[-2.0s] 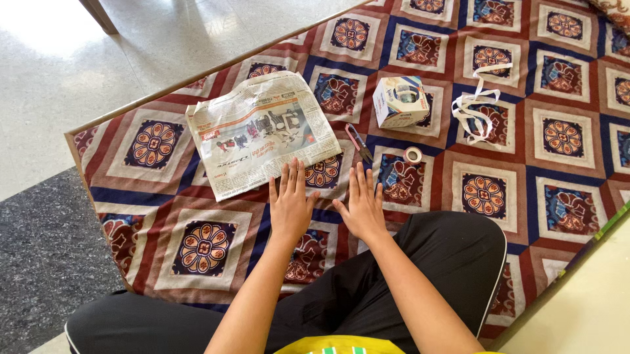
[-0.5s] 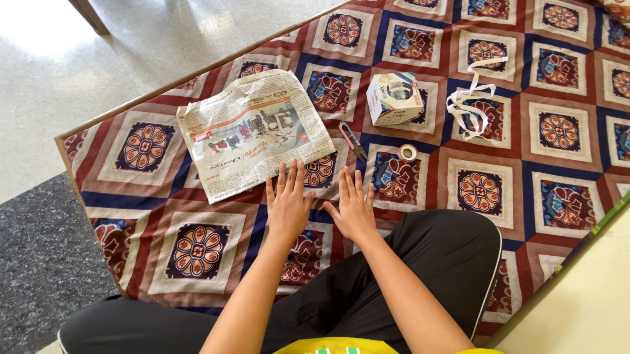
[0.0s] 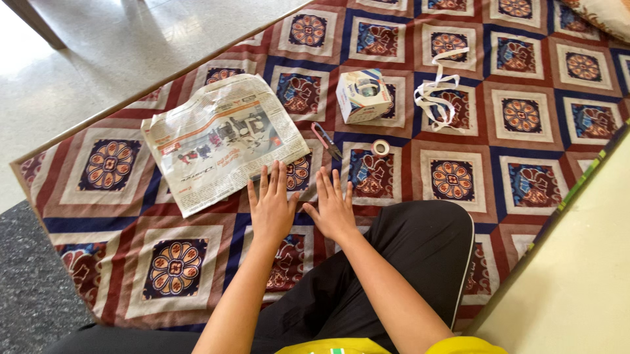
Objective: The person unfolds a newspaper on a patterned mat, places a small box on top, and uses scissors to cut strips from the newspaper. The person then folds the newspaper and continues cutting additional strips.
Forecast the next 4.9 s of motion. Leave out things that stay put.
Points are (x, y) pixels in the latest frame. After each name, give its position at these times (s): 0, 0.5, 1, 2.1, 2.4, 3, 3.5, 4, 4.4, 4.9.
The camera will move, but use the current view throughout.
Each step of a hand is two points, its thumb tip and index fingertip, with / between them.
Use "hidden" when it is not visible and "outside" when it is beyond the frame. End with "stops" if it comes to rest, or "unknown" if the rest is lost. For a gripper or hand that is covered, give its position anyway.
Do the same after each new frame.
newspaper sheet: (224, 144) (224, 144) (224, 144) (224, 144) (233, 140) (233, 140) (237, 144) (240, 152) (242, 160) (216, 164)
left hand: (298, 193)/(281, 163) (297, 192)/(278, 163) (294, 197)/(275, 168) (246, 193)/(223, 171) (249, 198)/(236, 176) (225, 192)/(189, 189) (209, 186)/(196, 185) (208, 187)/(207, 191) (215, 197)/(219, 199) (191, 176)/(195, 179)
right hand: (301, 205)/(319, 172) (303, 206)/(320, 172) (304, 207)/(320, 172) (316, 169)/(332, 144) (318, 163)/(333, 146) (321, 167)/(333, 162) (323, 166)/(333, 160) (329, 169)/(331, 170) (332, 172)/(343, 164) (305, 189)/(327, 168)

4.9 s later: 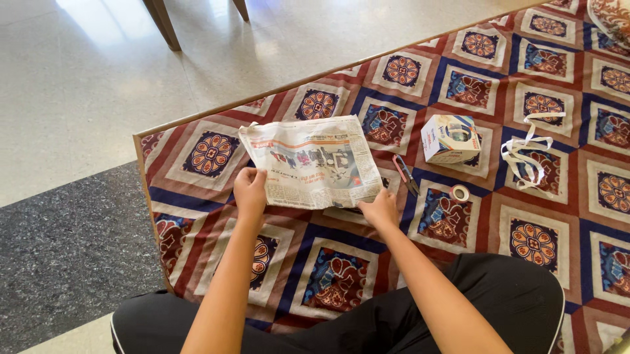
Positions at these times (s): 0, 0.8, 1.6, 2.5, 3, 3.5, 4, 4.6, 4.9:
newspaper sheet: (312, 162) (334, 144) (332, 186) (320, 195) (322, 201) (330, 197) (322, 194) (297, 182) (298, 185)
left hand: (264, 169)/(265, 173) (332, 166)/(334, 154) (321, 241)/(329, 226) (376, 203)/(363, 178) (367, 201)/(367, 199) (372, 184)/(370, 182) (278, 147)/(281, 148) (181, 174)/(184, 161) (186, 188)/(186, 176)
right hand: (358, 203)/(382, 188) (376, 181)/(371, 179) (387, 212)/(384, 211) (377, 214)/(374, 216) (385, 201)/(367, 208) (386, 206)/(379, 205) (391, 200)/(386, 201) (405, 191)/(401, 189) (403, 199)/(401, 196)

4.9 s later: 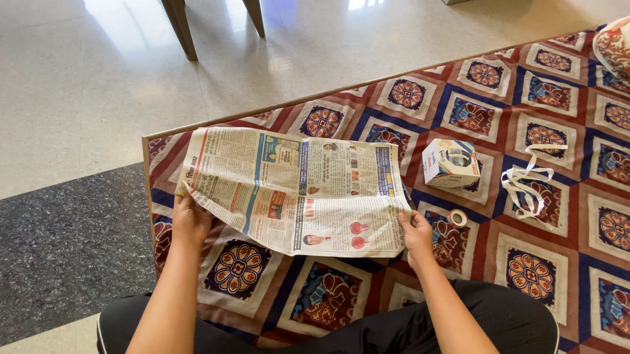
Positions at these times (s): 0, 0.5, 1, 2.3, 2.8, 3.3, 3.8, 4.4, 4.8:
newspaper sheet: (297, 193) (297, 196) (298, 197) (297, 186) (297, 186) (297, 186) (308, 186) stops
red-handled snip scissors: (408, 196) (408, 196) (408, 196) (405, 186) (422, 187) stops
left hand: (186, 188)/(188, 176) (147, 196)/(172, 192) (228, 201)/(199, 176) (334, 225)/(327, 198) (334, 225)/(329, 196) (335, 222)/(330, 193) stops
right hand: (401, 213)/(399, 210) (398, 219)/(397, 218) (396, 225)/(397, 222) (406, 206)/(416, 205) (426, 203)/(438, 202) (395, 199)/(400, 201) (406, 202)/(412, 203) (423, 181)/(465, 178) (425, 175)/(478, 178)

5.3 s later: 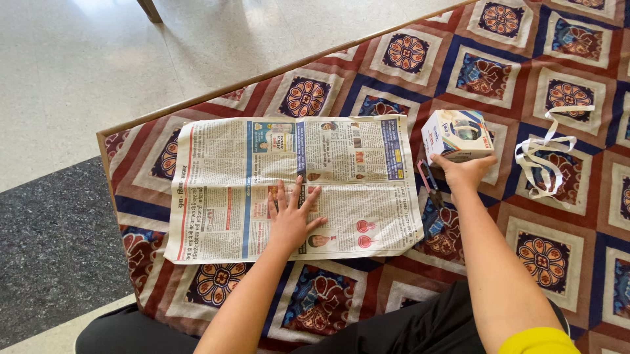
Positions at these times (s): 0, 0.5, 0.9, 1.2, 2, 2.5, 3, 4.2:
small printed cardboard box: (457, 137) (432, 136) (381, 149) (318, 176) (278, 175) (274, 175) (271, 175) (264, 181)
left hand: (327, 220)/(320, 187) (325, 213)/(318, 186) (311, 168)/(312, 161) (275, 157)/(287, 155) (247, 177)/(254, 181) (260, 186)/(258, 189) (257, 189)/(255, 190) (251, 191)/(251, 182)
right hand: (433, 157)/(491, 153) (406, 160)/(458, 147) (371, 182)/(413, 145) (338, 209)/(350, 146) (300, 205)/(321, 162) (292, 195)/(301, 154) (294, 199)/(304, 162) (309, 200)/(315, 185)

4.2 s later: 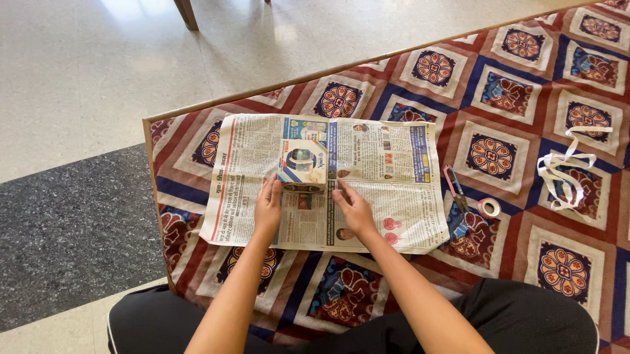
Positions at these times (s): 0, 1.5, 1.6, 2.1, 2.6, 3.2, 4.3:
newspaper sheet: (328, 182) (306, 181) (296, 179) (281, 181) (278, 181) (283, 186) (330, 190)
left hand: (279, 181)/(276, 174) (245, 194)/(230, 181) (255, 189)/(245, 178) (251, 173)/(258, 189) (264, 192)/(261, 196) (259, 168)/(296, 162) (245, 190)/(247, 187)
right hand: (333, 193)/(338, 180) (345, 172)/(346, 176) (313, 172)/(318, 175) (257, 193)/(261, 198) (272, 207)/(269, 193) (345, 174)/(338, 166) (439, 200)/(428, 200)

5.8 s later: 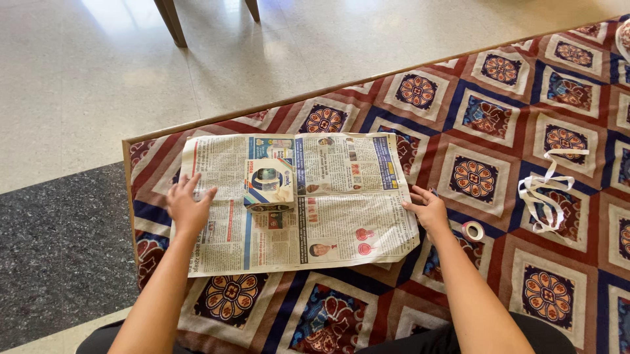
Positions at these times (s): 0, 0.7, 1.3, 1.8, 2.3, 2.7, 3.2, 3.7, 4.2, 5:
newspaper sheet: (297, 199) (296, 199) (296, 199) (296, 199) (296, 199) (296, 199) (285, 197) stops
red-handled snip scissors: (434, 194) (434, 194) (436, 201) (431, 222) (430, 243) (390, 276) (375, 287) (370, 287) (373, 279) (368, 271)
left hand: (218, 189)/(199, 173) (269, 190)/(252, 161) (326, 234)/(331, 202) (339, 245)/(332, 210) (346, 256)/(342, 229) (343, 263)/(328, 252) (343, 257)/(345, 262) (352, 250)/(352, 254) stops
right hand: (402, 204)/(413, 185) (408, 228)/(418, 206) (427, 206)/(446, 195) (426, 217)/(434, 220) (419, 244)/(421, 239) (391, 266)/(379, 268) (378, 270)/(362, 280) (372, 269)/(361, 281) (374, 262)/(362, 274) (372, 259)/(360, 270)

